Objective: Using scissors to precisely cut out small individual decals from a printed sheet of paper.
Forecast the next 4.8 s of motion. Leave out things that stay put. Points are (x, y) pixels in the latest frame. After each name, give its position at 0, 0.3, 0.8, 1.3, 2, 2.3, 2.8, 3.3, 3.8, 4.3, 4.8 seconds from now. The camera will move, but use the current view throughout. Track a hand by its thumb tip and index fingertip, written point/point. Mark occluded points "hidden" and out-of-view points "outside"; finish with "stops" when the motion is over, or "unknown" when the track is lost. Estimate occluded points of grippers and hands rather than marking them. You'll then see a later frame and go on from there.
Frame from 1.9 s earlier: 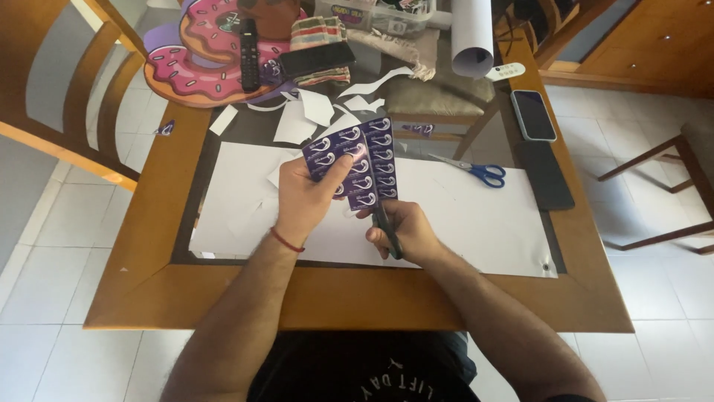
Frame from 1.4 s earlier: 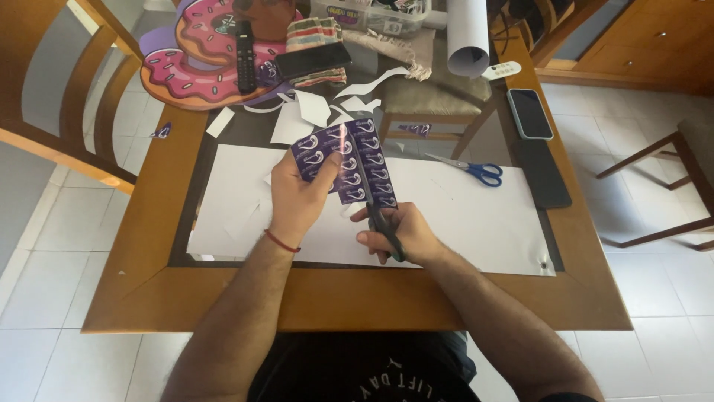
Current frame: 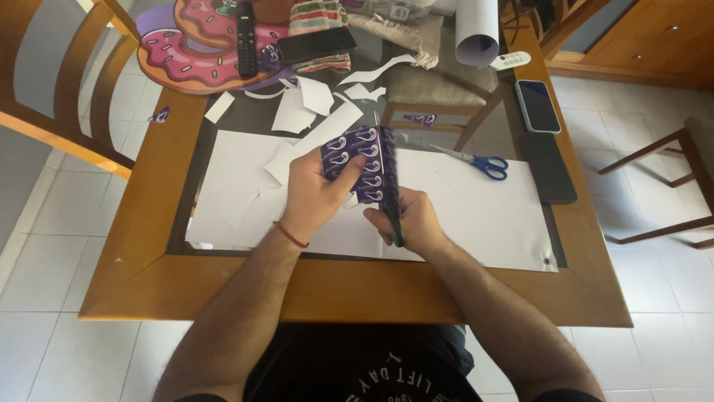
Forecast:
black-handled scissors: (389, 195) (386, 182) (441, 163) (484, 142) (456, 140) (464, 141) (442, 151) (469, 165) (387, 203) (369, 210) (410, 178)
purple decal sheet: (359, 163) (347, 156) (380, 180) (423, 152) (408, 166) (418, 164) (403, 171) (425, 182) (373, 235) (363, 246) (386, 209)
long purple decal strip: hidden hidden hidden hidden (367, 162) (379, 157) (367, 170) (390, 171) (342, 273) (340, 288) (353, 240)
large white paper sheet: (370, 203) (370, 203) (370, 203) (370, 203) (370, 203) (370, 203) (377, 207) (391, 208) (389, 212) stops
long white paper strip: (312, 143) (312, 143) (312, 143) (312, 143) (312, 143) (312, 143) (312, 143) (365, 116) (345, 113) (338, 83) (317, 116)
left hand: (361, 151)/(354, 168) (355, 151)/(348, 169) (387, 181)/(372, 192) (330, 169)/(327, 148) (343, 145)/(352, 146) (367, 176)/(355, 167) (309, 234)/(257, 183) (363, 195)/(340, 157) (357, 207)/(344, 162) (355, 151)/(350, 120) (384, 135)/(380, 132)
right hand: (366, 214)/(380, 223) (363, 213)/(374, 213) (391, 193)/(407, 176) (431, 162)/(451, 149) (408, 179)/(433, 136) (416, 173)/(434, 157) (397, 181)/(413, 157) (422, 192)/(440, 169) (371, 247)/(370, 214) (370, 251)/(364, 230) (380, 222)/(390, 203)

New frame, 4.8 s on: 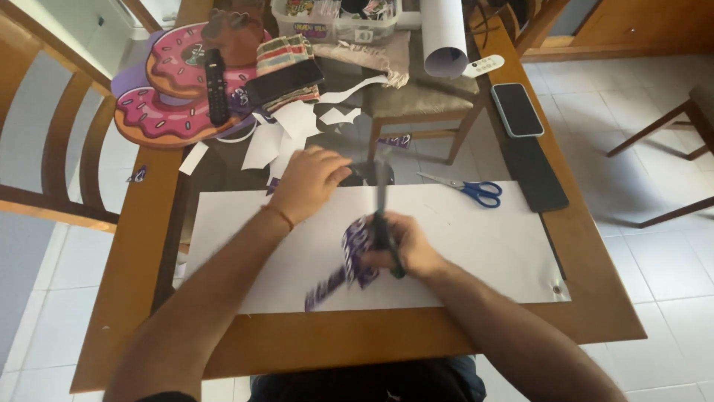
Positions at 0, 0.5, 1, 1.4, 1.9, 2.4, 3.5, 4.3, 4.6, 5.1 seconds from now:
black-handled scissors: (380, 214) (429, 176) (414, 179) (384, 206) (360, 230) (361, 230) (362, 230) (362, 226) (362, 228) (357, 237)
purple decal sheet: (359, 249) (384, 193) (372, 200) (303, 158) (325, 170) (331, 176) (332, 178) (327, 179) (327, 180) (316, 190)
long purple decal strip: (327, 287) (339, 228) (344, 268) stops
left hand: (352, 169)/(351, 164) (323, 224)/(329, 206) (349, 198)/(341, 184) (300, 175)/(304, 181) (321, 193)/(323, 197) (328, 200)/(330, 204) (325, 202)/(328, 214) (324, 202)/(328, 213) (326, 203)/(329, 213) (290, 190)/(298, 205)
right hand: (355, 263)/(363, 242) (385, 207)/(402, 181) (375, 212)/(390, 185) (365, 241)/(371, 230) (356, 267)/(358, 254) (347, 270)/(348, 240) (349, 269)/(349, 238) (350, 266)/(353, 238) (350, 268)/(352, 241) (349, 276)/(348, 249)

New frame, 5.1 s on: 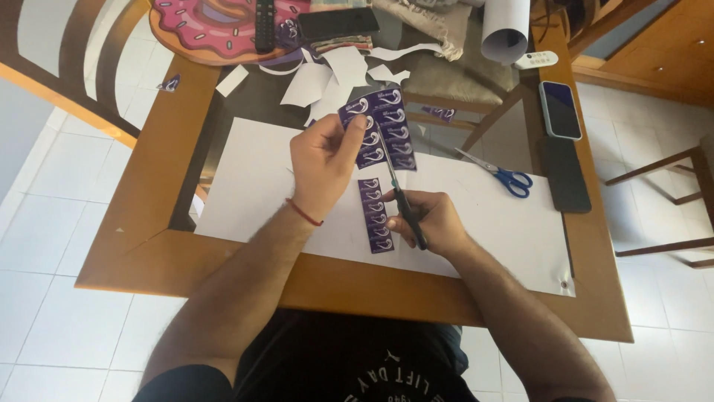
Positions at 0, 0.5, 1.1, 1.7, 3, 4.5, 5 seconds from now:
black-handled scissors: (397, 190) (399, 190) (399, 190) (400, 187) (438, 166) (459, 163) (457, 162)
purple decal sheet: (378, 128) (392, 141) (391, 142) (397, 146) (397, 189) (401, 180) (401, 179)
left hand: (353, 122)/(355, 141) (376, 133)/(373, 154) (375, 133)/(375, 152) (384, 134)/(383, 160) (409, 192)/(406, 189) (410, 184)/(407, 182) (410, 186)/(408, 180)
right hand: (382, 226)/(383, 201) (381, 226)/(379, 201) (380, 225)/(380, 203) (381, 219)/(382, 199) (403, 204)/(411, 178) (417, 188)/(427, 167) (415, 189)/(425, 169)

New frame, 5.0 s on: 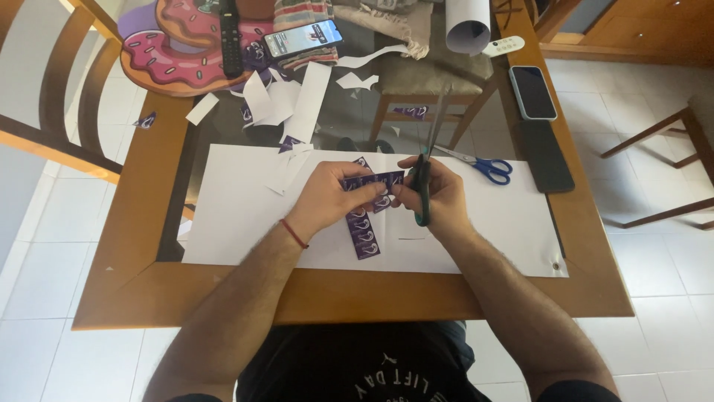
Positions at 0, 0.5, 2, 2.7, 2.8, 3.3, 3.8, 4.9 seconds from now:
black-handled scissors: (426, 159) (426, 159) (454, 197) (437, 204) stops
purple decal sheet: (375, 183) (374, 183) (367, 170) (385, 191) stops
left hand: (383, 189)/(382, 183) (380, 188)/(382, 179) (371, 177)/(373, 147) (383, 203)/(392, 171) stops
right hand: (389, 191)/(397, 169) (392, 189)/(398, 167) (469, 232)/(452, 214) (459, 228)/(435, 204) stops

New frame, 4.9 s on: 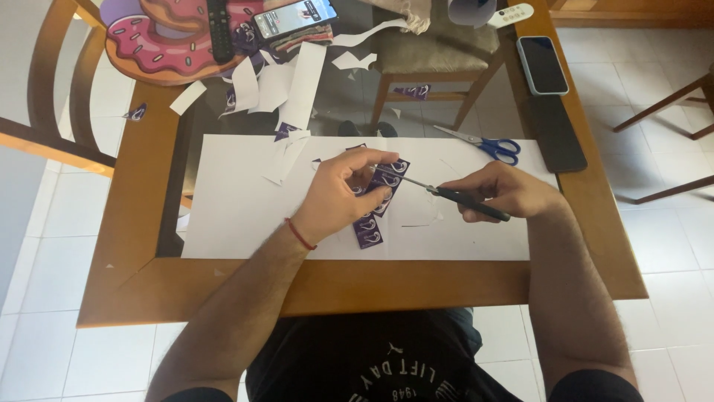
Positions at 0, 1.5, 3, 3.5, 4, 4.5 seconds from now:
black-handled scissors: (438, 191) (492, 162) (450, 192) (447, 193) stops
purple decal sheet: (386, 181) (391, 200) (393, 179) stops
left hand: (385, 193)/(396, 160) (395, 218)/(406, 189) (394, 196)/(395, 162) (399, 198)/(401, 163) stops
right hand: (461, 215)/(434, 191) (504, 196)/(489, 171) (473, 219)/(449, 193) (473, 219)/(447, 195) stops

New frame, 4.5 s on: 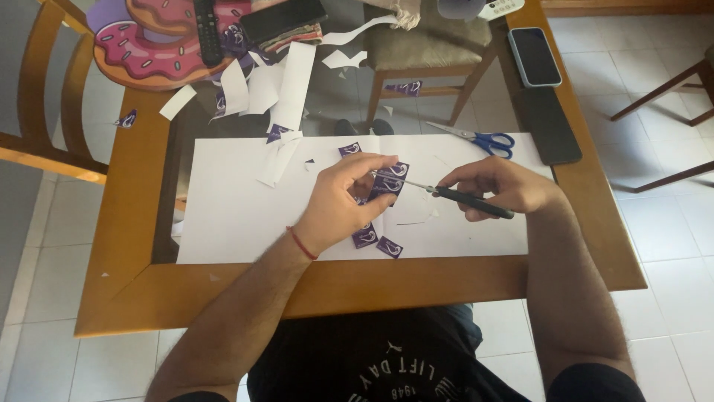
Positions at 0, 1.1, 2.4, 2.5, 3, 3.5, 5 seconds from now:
black-handled scissors: (438, 191) (437, 191) (438, 192) (438, 192) (475, 174) (463, 168) (463, 190)
purple decal sheet: (388, 182) (389, 181) (389, 183) (388, 183) (382, 184) (367, 232) (378, 165)
left hand: (391, 197)/(393, 162) (391, 198)/(395, 162) (392, 201)/(395, 164) (392, 200)/(396, 164) (388, 202)/(396, 168) (371, 255)/(392, 226) (377, 178)/(379, 153)
right hand: (464, 215)/(436, 191) (464, 215)/(435, 193) (463, 213)/(435, 192) (463, 215)/(435, 193) (499, 200)/(478, 179) (482, 198)/(466, 176) (491, 219)/(468, 194)

